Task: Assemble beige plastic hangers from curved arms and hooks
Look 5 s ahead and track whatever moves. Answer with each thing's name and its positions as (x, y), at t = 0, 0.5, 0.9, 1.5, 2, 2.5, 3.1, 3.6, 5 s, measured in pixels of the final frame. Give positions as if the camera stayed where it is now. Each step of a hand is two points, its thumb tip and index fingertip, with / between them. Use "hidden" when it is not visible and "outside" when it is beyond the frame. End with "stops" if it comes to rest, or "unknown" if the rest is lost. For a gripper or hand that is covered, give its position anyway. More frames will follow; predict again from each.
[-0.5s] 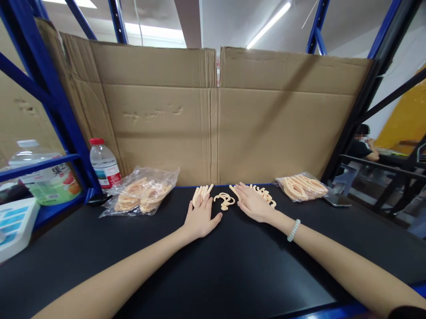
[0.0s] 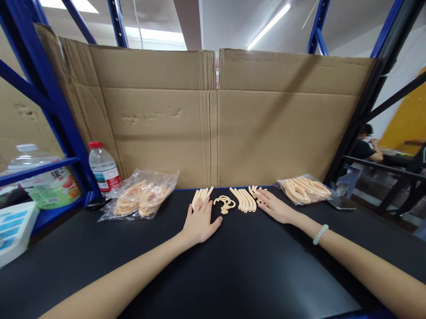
left hand: (221, 217)/(211, 202) (221, 217)/(211, 201) (221, 217)/(212, 201) (221, 217)/(212, 202) (221, 218)/(212, 202) (217, 216)/(213, 202) (214, 211)/(212, 193) (192, 214)/(199, 202) (190, 211)/(197, 210)
right hand: (258, 204)/(252, 196) (258, 200)/(254, 192) (247, 214)/(241, 196) (236, 214)/(232, 199) (221, 230)/(214, 208) (216, 220)/(213, 201) (225, 214)/(219, 208) (233, 200)/(227, 196) (229, 194)/(224, 196)

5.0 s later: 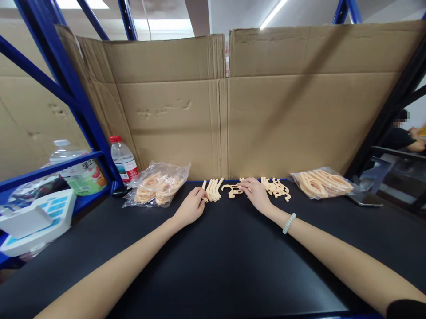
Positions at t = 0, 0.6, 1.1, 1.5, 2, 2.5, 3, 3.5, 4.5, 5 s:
beige curved hanger arm: (203, 189) (203, 190) (216, 198) (229, 205) (220, 206) (217, 206) (216, 208) (217, 211) (219, 213) (218, 210)
beige hanger hook: (238, 186) (244, 181) (237, 203) (253, 194) (254, 193) (249, 199) (250, 199) (246, 199) stops
left hand: (202, 201)/(209, 200) (207, 199)/(210, 200) (221, 200)/(225, 199) (232, 211)/(232, 207) (231, 212)/(220, 197) (229, 213)/(223, 209) (229, 213)/(221, 211) (231, 214)/(223, 216) (236, 218)/(228, 219) (235, 217)/(226, 214)
right hand: (240, 186)/(235, 188) (253, 178)/(250, 179) (250, 197)/(247, 196) (258, 189)/(251, 193) (246, 199)/(249, 192) (244, 204)/(247, 206) (240, 212)/(240, 212) (238, 211)/(238, 214) (237, 214)/(245, 217) (237, 216)/(243, 219)

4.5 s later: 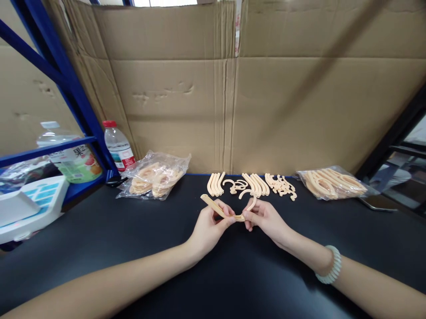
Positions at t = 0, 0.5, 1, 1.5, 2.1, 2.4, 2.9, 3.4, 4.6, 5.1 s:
beige curved hanger arm: (220, 211) (218, 207) (224, 206) (222, 203) (220, 201) (219, 200) (220, 201) (221, 201) (220, 200) (210, 191)
beige hanger hook: (251, 198) (250, 197) (238, 196) (237, 194) (237, 191) (237, 193) (236, 196) (234, 202) (237, 192) (243, 181)
beige curved hanger arm: hidden hidden hidden (252, 183) (267, 187) (255, 192) (254, 190) (252, 198) (254, 197) (256, 201)
left hand: (238, 217)/(228, 217) (236, 215)/(227, 211) (243, 217)/(232, 208) (240, 211)/(230, 208) (239, 208)/(229, 206) (240, 212)/(229, 207) (240, 215)/(229, 207) (243, 220)/(231, 211) (240, 217)/(231, 211) (215, 188)/(210, 186)
right hand: (239, 211)/(248, 215) (239, 214)/(246, 217) (243, 208)/(239, 205) (254, 192)/(247, 193) (275, 181)/(268, 178) (264, 190)/(258, 188) (249, 207)/(250, 188) (242, 217)/(240, 207) (239, 218)/(241, 211) (263, 202)/(263, 198)

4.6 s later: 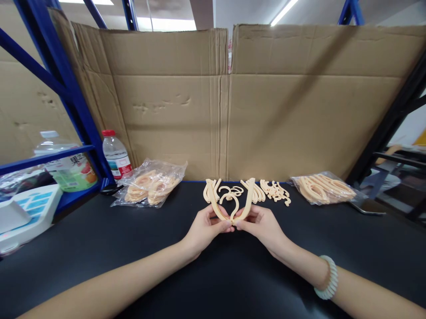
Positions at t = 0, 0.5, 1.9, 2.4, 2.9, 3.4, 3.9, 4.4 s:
beige curved hanger arm: (216, 207) (206, 198) (211, 227) (211, 219) (211, 216) (216, 217) (217, 215) (218, 214)
beige hanger hook: (232, 198) (238, 188) (232, 206) (230, 201) (231, 199) (237, 202) (237, 197) (237, 197)
beige curved hanger arm: (248, 204) (251, 207) (254, 223) (253, 218) (254, 217) (258, 218) (259, 213) (259, 215)
left hand: (235, 223)/(226, 218) (211, 195)/(206, 194) (194, 227)/(197, 229) (196, 218)/(199, 221) (198, 215)/(200, 218) (204, 216)/(205, 218) (206, 211)/(206, 206) (205, 215)/(207, 213)
right hand: (234, 224)/(236, 218) (257, 209)/(257, 204) (269, 221)/(263, 225) (266, 217)/(262, 222) (265, 217)/(261, 220) (271, 219)/(271, 221) (267, 216)/(270, 217) (261, 205)/(262, 210)

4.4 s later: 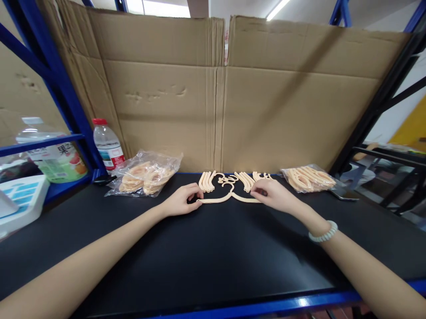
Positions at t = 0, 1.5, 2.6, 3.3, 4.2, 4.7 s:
left hand: (200, 202)/(202, 201) (197, 192)/(198, 190) (198, 191)/(198, 190) (194, 189)/(200, 188) stops
right hand: (253, 192)/(253, 197) outside unknown

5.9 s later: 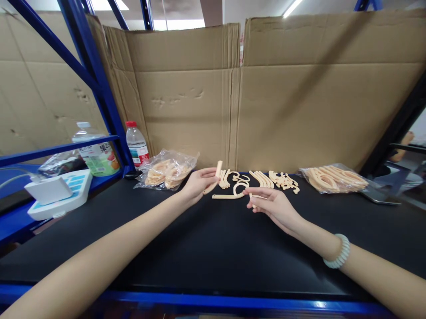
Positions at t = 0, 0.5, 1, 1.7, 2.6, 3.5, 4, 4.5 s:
beige curved hanger arm: (218, 173) (232, 193) (231, 195) (232, 200) (231, 198) (225, 190) stops
beige hanger hook: (242, 187) (254, 184) (256, 182) (255, 186) (259, 189) (249, 183) (245, 182) (240, 180)
left hand: (215, 178)/(215, 170) (241, 190)/(231, 187) (243, 198)/(228, 195) (244, 202)/(230, 200) (245, 200)/(233, 200) (246, 199)/(237, 196) stops
right hand: (250, 198)/(247, 193) (252, 198)/(254, 188) (253, 196)/(256, 195) (251, 199)/(255, 201) (250, 199)/(256, 200) (264, 182)/(260, 178) (261, 187)/(258, 189) (268, 173)/(263, 175)

